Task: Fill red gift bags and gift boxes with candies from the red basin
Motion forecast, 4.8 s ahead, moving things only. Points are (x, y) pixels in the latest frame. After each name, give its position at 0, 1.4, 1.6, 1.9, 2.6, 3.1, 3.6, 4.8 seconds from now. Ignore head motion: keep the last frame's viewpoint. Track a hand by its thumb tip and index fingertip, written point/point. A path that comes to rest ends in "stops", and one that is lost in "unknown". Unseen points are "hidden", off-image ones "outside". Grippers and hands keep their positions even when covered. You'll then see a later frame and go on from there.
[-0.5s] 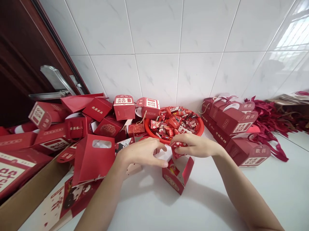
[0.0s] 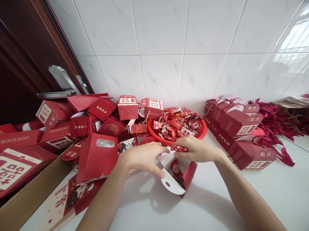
small red gift box with rounded flaps: (180, 175) (182, 177) (181, 178) (180, 177) (182, 174) (181, 175) outside (267, 144)
red patterned candy packet: (179, 150) (183, 176) hidden hidden hidden hidden hidden hidden
left hand: (164, 178)/(169, 154) (185, 175)/(173, 187) (178, 196)/(176, 183) (176, 172)/(175, 165) (185, 173)/(172, 163) (186, 168)/(177, 168) (176, 151)/(171, 148) (143, 137)/(142, 131)
right hand: (176, 156)/(171, 156) (195, 172)/(185, 157) (191, 166)/(185, 154) (188, 166)/(184, 160) (188, 171)/(189, 163) (176, 174)/(180, 162) outside (273, 132)/(277, 137)

